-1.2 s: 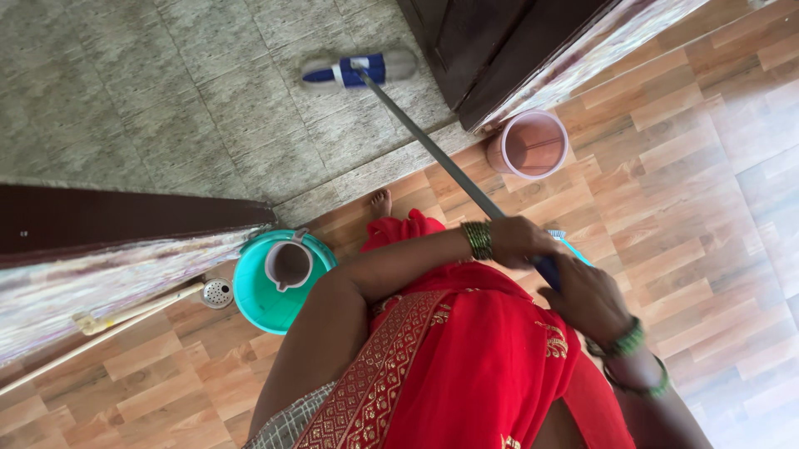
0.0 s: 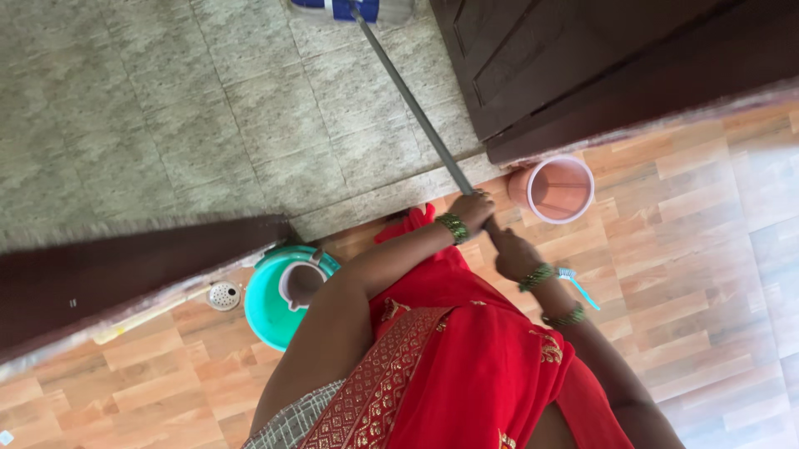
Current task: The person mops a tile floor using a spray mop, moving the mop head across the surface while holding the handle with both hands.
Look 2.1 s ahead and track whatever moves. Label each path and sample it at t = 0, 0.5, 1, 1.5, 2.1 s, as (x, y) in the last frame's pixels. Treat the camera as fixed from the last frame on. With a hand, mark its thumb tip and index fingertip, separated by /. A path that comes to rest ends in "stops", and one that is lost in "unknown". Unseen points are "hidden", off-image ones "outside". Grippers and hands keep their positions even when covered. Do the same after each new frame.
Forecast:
spray mop with gray pole and blue head: (416, 110) (485, 219) (458, 187) (377, 65) (387, 100)
left hand: (484, 222)/(486, 215) (619, 332)/(621, 319) (559, 291)/(571, 288) (441, 169)/(444, 167) (451, 207)/(459, 192)
right hand: (505, 257)/(495, 213) (669, 412)/(647, 339) (578, 350)/(574, 297) (452, 199)/(442, 161) (474, 241)/(462, 204)

